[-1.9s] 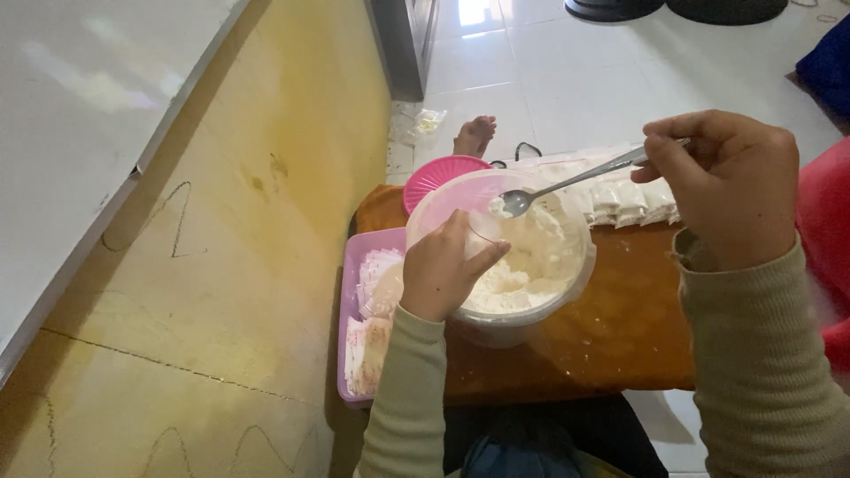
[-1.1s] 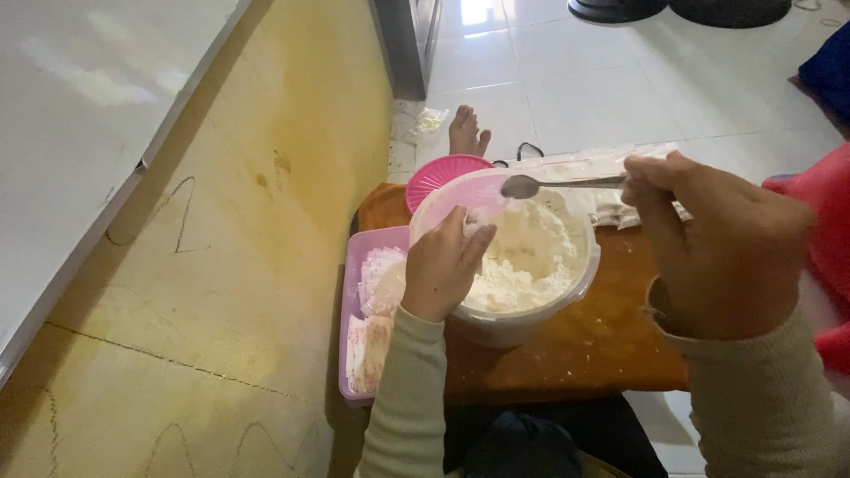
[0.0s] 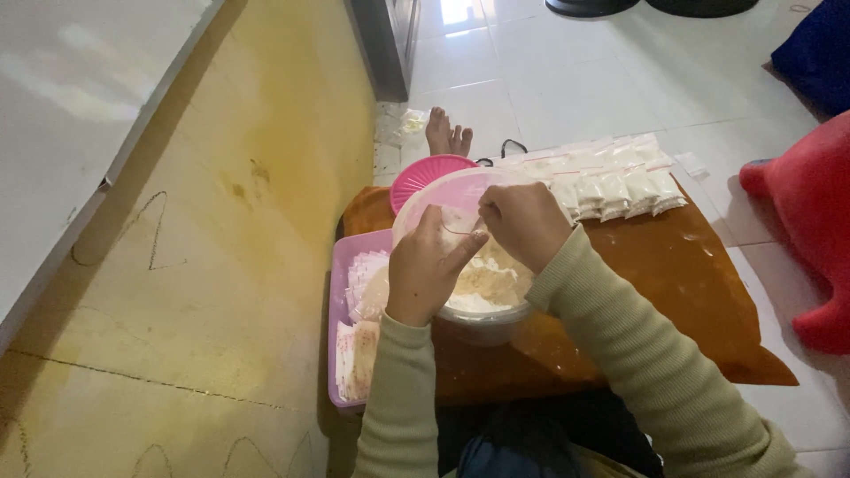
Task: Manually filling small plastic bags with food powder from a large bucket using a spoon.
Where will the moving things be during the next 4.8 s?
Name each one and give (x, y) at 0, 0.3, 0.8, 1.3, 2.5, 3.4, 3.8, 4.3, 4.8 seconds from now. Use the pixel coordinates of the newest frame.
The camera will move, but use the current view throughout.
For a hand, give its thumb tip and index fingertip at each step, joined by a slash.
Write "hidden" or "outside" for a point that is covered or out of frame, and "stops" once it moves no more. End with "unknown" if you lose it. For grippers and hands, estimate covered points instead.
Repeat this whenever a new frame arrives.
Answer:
long metal spoon: (477, 224) (479, 223) (479, 223) (480, 222) (505, 208) (564, 215) (569, 210) (566, 220) (567, 220)
right hand: (488, 209)/(488, 210) (492, 204)/(490, 208) (493, 206)/(490, 209) (494, 204)/(492, 207) (529, 186)/(528, 182) (621, 194)/(625, 186) (628, 197)/(632, 182) (628, 212)/(634, 206) (637, 208)/(637, 200)

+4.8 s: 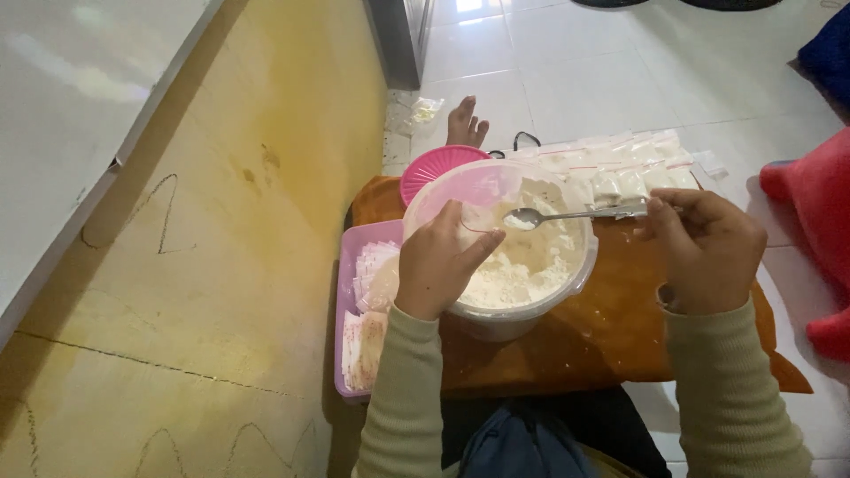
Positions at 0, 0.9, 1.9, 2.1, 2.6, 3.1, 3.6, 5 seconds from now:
long metal spoon: (582, 215) (533, 222) (494, 214) (491, 215) (497, 204) (574, 167) (532, 213) (496, 211)
right hand: (656, 205)/(656, 196) (577, 230)/(594, 233) (505, 195)/(510, 204) (503, 201)/(504, 201) (513, 193)/(516, 188) (644, 126)/(654, 123) (572, 207)/(582, 198) (514, 189)/(513, 194)

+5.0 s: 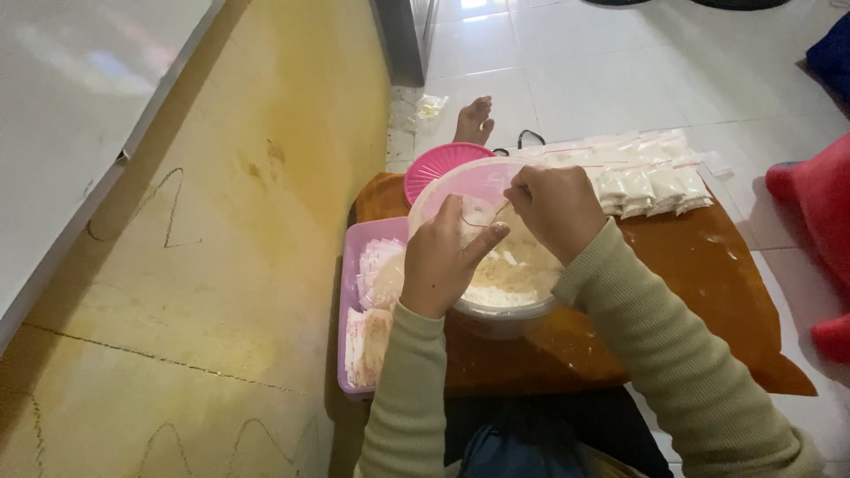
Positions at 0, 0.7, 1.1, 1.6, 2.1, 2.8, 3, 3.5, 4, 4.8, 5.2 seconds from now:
long metal spoon: (502, 208) (504, 203) (505, 202) (507, 199) (544, 183) (566, 201) (549, 215) (570, 192) (500, 212) (534, 196) (588, 219)
left hand: (507, 225)/(472, 220) (509, 228)/(472, 223) (509, 226)/(474, 224) (508, 227)/(473, 223) (508, 226)/(469, 225) (507, 239)/(473, 229) (505, 231)/(482, 218) (483, 219)/(470, 224) (505, 224)/(472, 221) stops
right hand: (520, 187)/(519, 192) (524, 185)/(525, 185) (525, 183)/(525, 183) (526, 181)/(528, 182) (584, 169)/(588, 162) (640, 190)/(646, 176) (599, 219)/(614, 221) (623, 180)/(625, 163) (515, 191)/(516, 189) (573, 177)/(574, 169) (654, 216)/(658, 207)

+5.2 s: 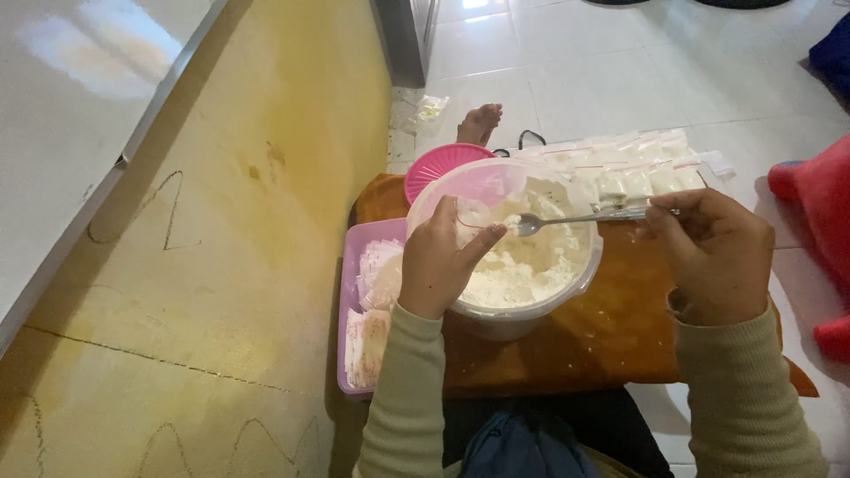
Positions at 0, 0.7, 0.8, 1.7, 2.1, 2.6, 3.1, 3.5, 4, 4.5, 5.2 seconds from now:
long metal spoon: (587, 219) (594, 215) (597, 212) (550, 224) (564, 204) (496, 216) (502, 213) (525, 194) (587, 171) (544, 206) (511, 210)
left hand: (503, 225)/(466, 226) (506, 232)/(468, 226) (508, 235)/(469, 228) (503, 225)/(474, 225) (488, 216)/(473, 225) (505, 227)/(467, 224) (504, 227)/(468, 225) (502, 225)/(468, 222) (511, 237)/(468, 235) (503, 226)/(472, 227) (504, 226)/(470, 220)
right hand: (653, 216)/(657, 208) (662, 211)/(666, 204) (671, 204)/(675, 197) (609, 239)/(630, 244) (616, 203)/(619, 187) (513, 196)/(514, 201) (521, 197)/(521, 196) (561, 178)/(560, 168) (668, 137)/(676, 129) (596, 207)/(617, 214) (532, 190)/(529, 191)

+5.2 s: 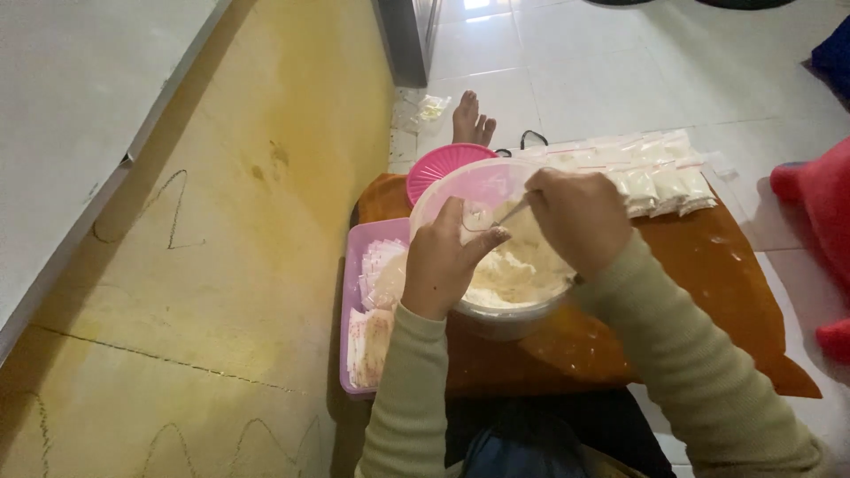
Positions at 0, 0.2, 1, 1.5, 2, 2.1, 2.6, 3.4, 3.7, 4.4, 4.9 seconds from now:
long metal spoon: (514, 211) (500, 219) (505, 209) (507, 206) (532, 189) (554, 182) (563, 192) (584, 193) (510, 212) (497, 210) (501, 206)
left hand: (507, 228)/(474, 221) (512, 229)/(472, 222) (508, 230)/(472, 224) (511, 229)/(473, 225) (507, 231)/(471, 219) (514, 238)/(471, 222) (511, 238)/(472, 234) (489, 216)/(472, 229) (502, 225)/(468, 227) stops
right hand: (535, 192)/(532, 192) (513, 206)/(509, 209) (525, 195)/(527, 190) (530, 189)/(532, 186) (572, 170)/(573, 164) (604, 160)/(607, 152) (630, 162)/(642, 151) (669, 175)/(670, 169) (524, 193)/(523, 199) (518, 195)/(517, 195) (524, 191)/(523, 189)

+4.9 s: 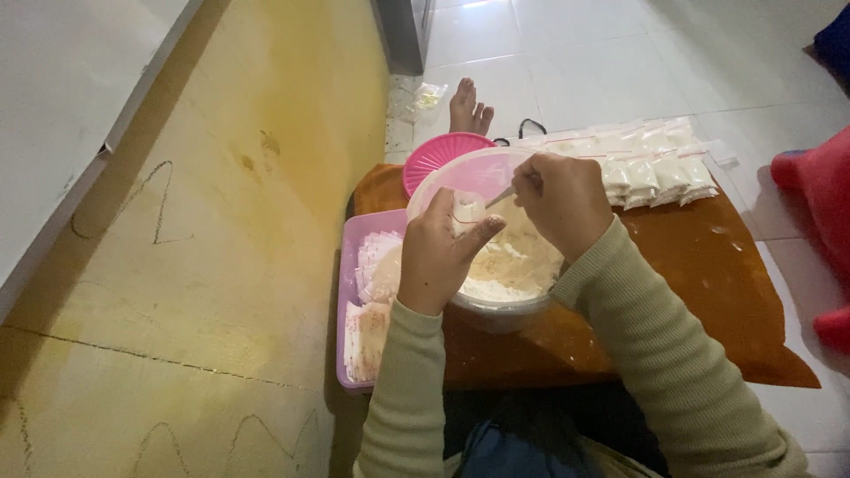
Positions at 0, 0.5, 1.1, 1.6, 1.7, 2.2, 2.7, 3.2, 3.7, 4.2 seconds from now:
long metal spoon: (501, 197) (504, 192) (599, 154) (538, 189) (529, 196) (550, 183) (509, 203) (491, 214) (496, 210) (501, 206)
left hand: (505, 220)/(465, 222) (506, 218)/(468, 221) (509, 223)/(468, 223) (511, 227)/(473, 224) (512, 226)/(470, 224) (486, 212)/(471, 201) (497, 213)/(467, 197) (504, 215)/(466, 201) stops
right hand: (524, 181)/(523, 178) (529, 179)/(529, 173) (686, 114)/(686, 107) (583, 161)/(590, 146) (565, 172)/(572, 160) (600, 178)/(628, 184) (526, 175)/(531, 176) (508, 221)/(498, 216) (504, 219)/(501, 221) (520, 192)/(516, 188)

